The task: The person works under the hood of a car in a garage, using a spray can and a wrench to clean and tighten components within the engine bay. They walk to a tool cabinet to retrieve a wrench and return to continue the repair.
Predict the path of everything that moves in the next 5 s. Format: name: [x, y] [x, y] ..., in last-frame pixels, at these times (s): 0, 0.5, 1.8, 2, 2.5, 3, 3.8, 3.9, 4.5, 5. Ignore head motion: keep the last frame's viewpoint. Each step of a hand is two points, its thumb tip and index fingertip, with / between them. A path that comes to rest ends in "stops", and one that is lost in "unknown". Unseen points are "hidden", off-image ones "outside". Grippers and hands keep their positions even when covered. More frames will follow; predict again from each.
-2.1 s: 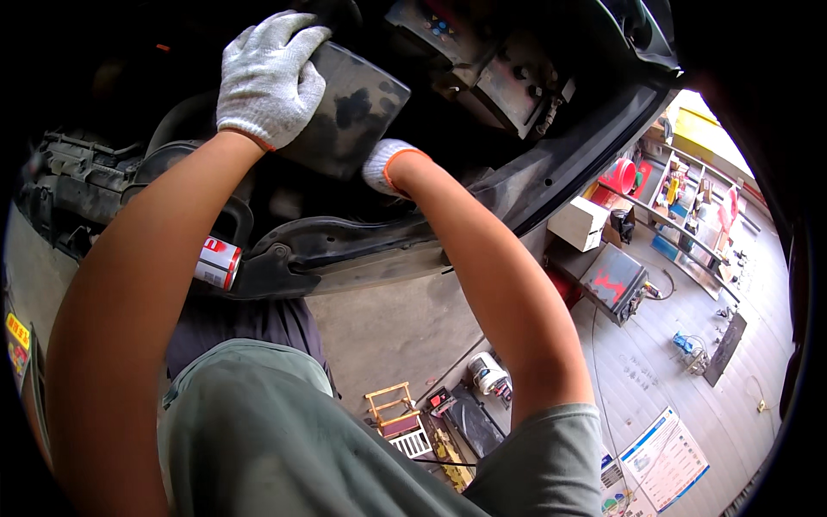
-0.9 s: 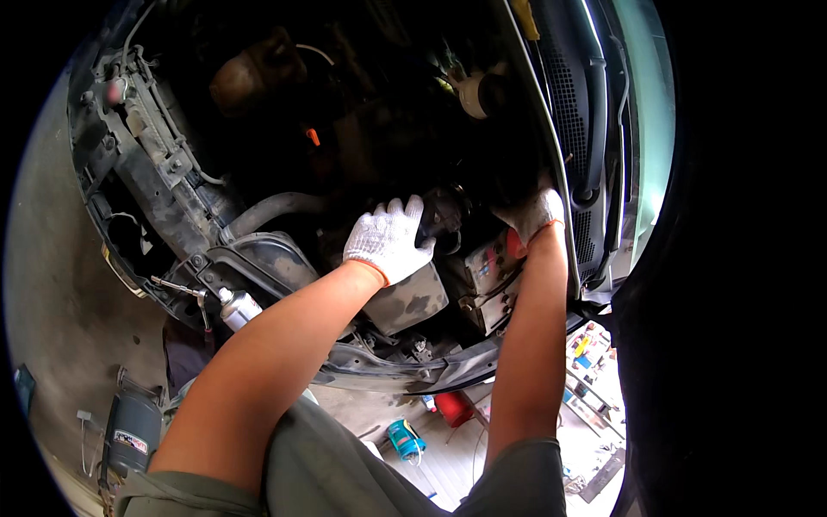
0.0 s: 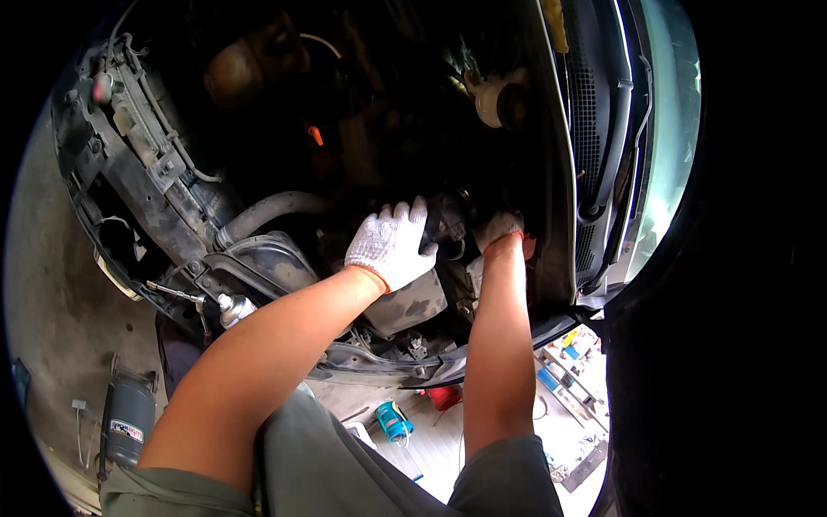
left hand: [429, 251]/[416, 202] [428, 250]/[415, 201] [427, 247]/[417, 201] [424, 243]/[416, 186] [442, 225]/[458, 172] [459, 205]/[435, 180] [471, 215]/[456, 168] [472, 218]/[456, 164] [475, 221]/[476, 163] [466, 212]/[462, 170]
right hand: [469, 211]/[473, 179] [464, 208]/[468, 179] [471, 200]/[478, 171] [463, 200]/[473, 172] [448, 216]/[465, 186] [533, 194]/[506, 183] [505, 191]/[481, 184] [509, 190]/[483, 185] [532, 193]/[498, 171] [467, 185]/[472, 169]

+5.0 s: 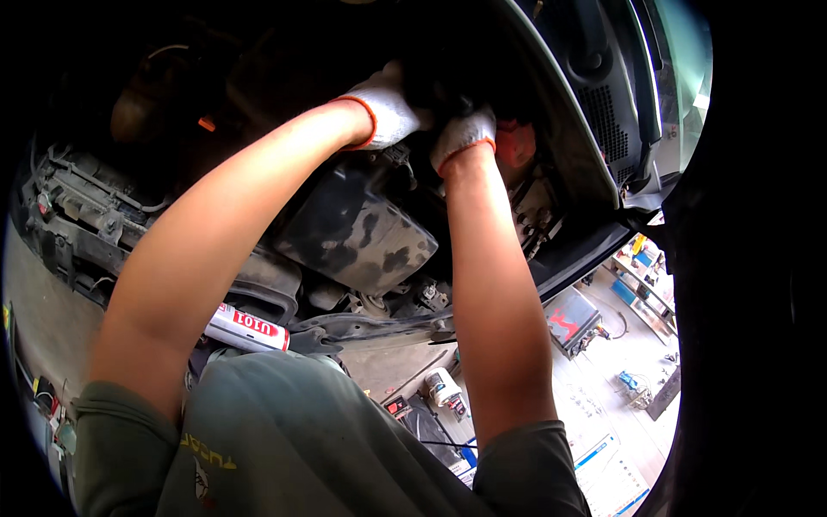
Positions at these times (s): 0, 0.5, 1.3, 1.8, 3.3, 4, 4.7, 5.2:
red-handled ratchet wrench with extension: [178, 321] [178, 321] [178, 321] [178, 321] [178, 321] [178, 321] [246, 418] [287, 449]
left hand: [428, 121]/[411, 75] [419, 117]/[393, 77] [394, 100]/[386, 70] [383, 163]/[354, 120] [406, 168]/[378, 119] [190, 301]/[188, 280] [255, 474]/[249, 467] [277, 481]/[278, 465]
right hand: [425, 89]/[430, 70] [427, 117]/[429, 65] [429, 112]/[423, 61] [427, 93]/[439, 73] [453, 123]/[465, 87] [374, 417]/[367, 401] [264, 457]/[248, 435] [295, 474]/[282, 453]

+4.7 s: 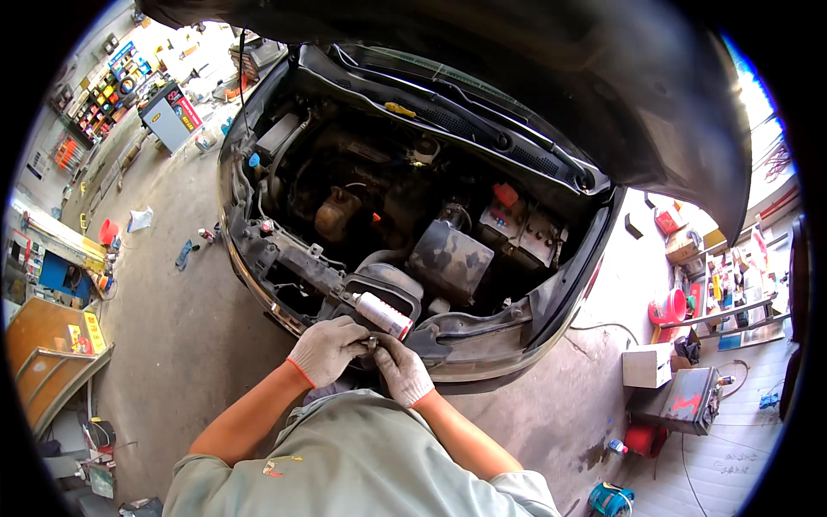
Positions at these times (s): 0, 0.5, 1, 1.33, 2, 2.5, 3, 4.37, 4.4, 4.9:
red-handled ratchet wrench with extension: [371, 343] [399, 339] [449, 227] [443, 181] [442, 197] [448, 194] [462, 200] [461, 194] [455, 195] [470, 187]
left hand: [364, 348]/[363, 339] [384, 337]/[388, 341] [415, 253]/[422, 258] [438, 222]/[432, 219] [459, 201]/[454, 212] [465, 200]/[458, 212] [466, 203]/[461, 211] [462, 198]/[459, 210] stops
right hand: [376, 352]/[370, 336] [400, 339]/[394, 337] [450, 237]/[462, 224] [443, 177]/[445, 171] [437, 195]/[451, 190] [443, 195]/[456, 186] [447, 194]/[469, 185] [455, 197]/[461, 195] [452, 198]/[460, 194] [448, 200]/[460, 192]

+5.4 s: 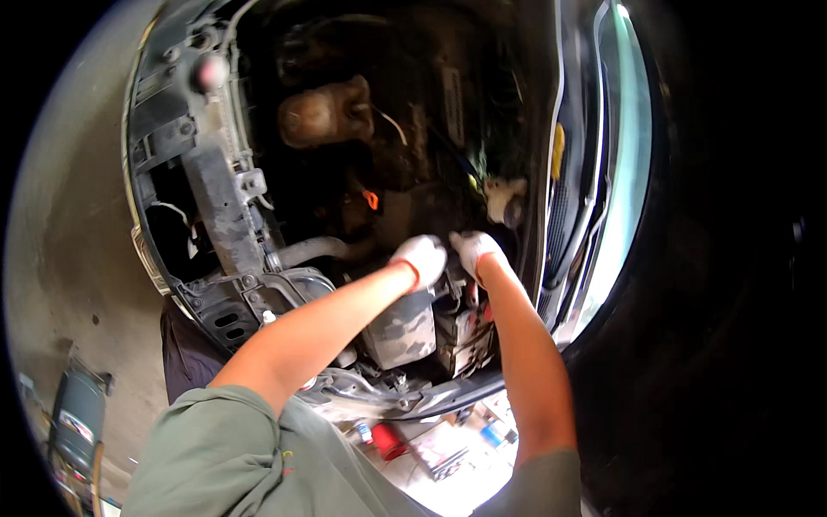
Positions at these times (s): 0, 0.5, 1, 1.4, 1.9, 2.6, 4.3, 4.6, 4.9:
red-handled ratchet wrench with extension: [468, 278] [402, 259] [413, 260] hidden hidden [450, 234] [443, 224] [435, 240] [442, 222]
left hand: [450, 261]/[435, 253] [429, 247]/[421, 236] [463, 241]/[429, 252] [447, 235]/[442, 228] [436, 228]/[441, 219] [443, 236]/[441, 223] [437, 220]/[448, 211] [449, 233]/[435, 245] [440, 215]/[454, 211]
right hand: [448, 239]/[454, 244] [474, 302]/[476, 291] [473, 319]/[481, 316] stops

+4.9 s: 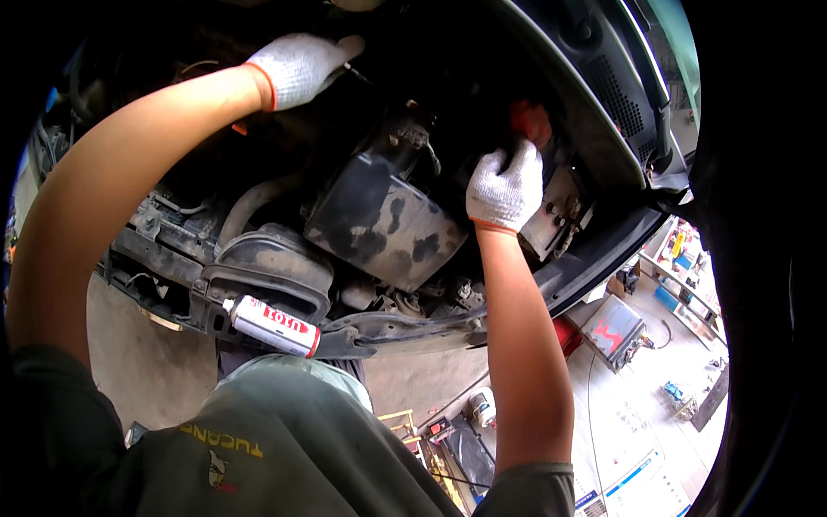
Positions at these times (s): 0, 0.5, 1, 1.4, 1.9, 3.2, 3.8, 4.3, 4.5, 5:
red-handled ratchet wrench with extension: [349, 67] [351, 62] [326, 115] [303, 117] [343, 68] [355, 107] [330, 116] [172, 263] [172, 329] [206, 329]
left hand: [333, 63]/[352, 44] [332, 60]/[358, 37] [337, 74]/[341, 74] [334, 67]/[352, 46] [327, 68]/[358, 47] [366, 70]/[349, 86] [364, 69]/[363, 63] [159, 215]/[173, 219] [159, 295]/[171, 307] [202, 301]/[209, 311]
right hand: [501, 150]/[514, 137] [501, 151]/[515, 139] [502, 147]/[515, 138] [501, 148]/[513, 135] [503, 150]/[515, 138] [500, 150]/[515, 135] [503, 150]/[520, 135] [506, 139]/[532, 132] [458, 96]/[495, 106] [466, 76]/[496, 66]

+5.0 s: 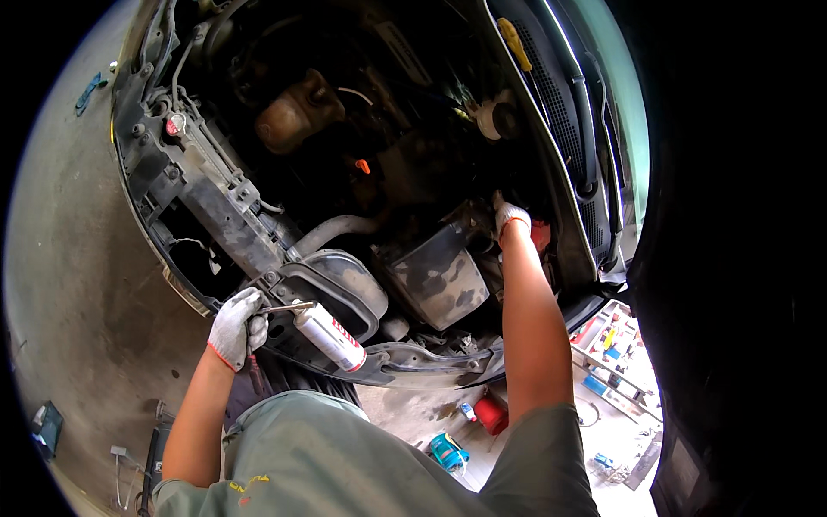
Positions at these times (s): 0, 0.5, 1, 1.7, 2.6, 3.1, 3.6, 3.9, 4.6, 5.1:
white and red spray can: [331, 337] [331, 337] [325, 322] [116, 371] [69, 357] hidden [53, 344] [68, 407] hidden hidden
red-handled ratchet wrench with extension: [252, 323] [221, 384] [200, 375] hidden hidden [28, 249] hidden hidden hidden hidden
slim LED work light: hidden hidden hidden hidden [282, 55] [23, 225] [40, 326] [53, 402] hidden hidden
yellow-handled screwdriver: [514, 44] [514, 44] [514, 44] [514, 44] [514, 44] [514, 44] [544, 54] [495, 56] [61, 108] hidden
left hand: [257, 295]/[262, 306] [218, 354]/[226, 359] [202, 377]/[215, 381] [123, 375]/[123, 361] [64, 355]/[77, 348] unknown
right hand: [490, 186]/[509, 182] [501, 184]/[502, 199] [318, 342]/[343, 304] [269, 245]/[293, 220] [212, 118]/[226, 116] [45, 306]/[51, 285] [548, 52]/[561, 58] [485, 67]/[520, 60] [68, 118]/[76, 110] unknown

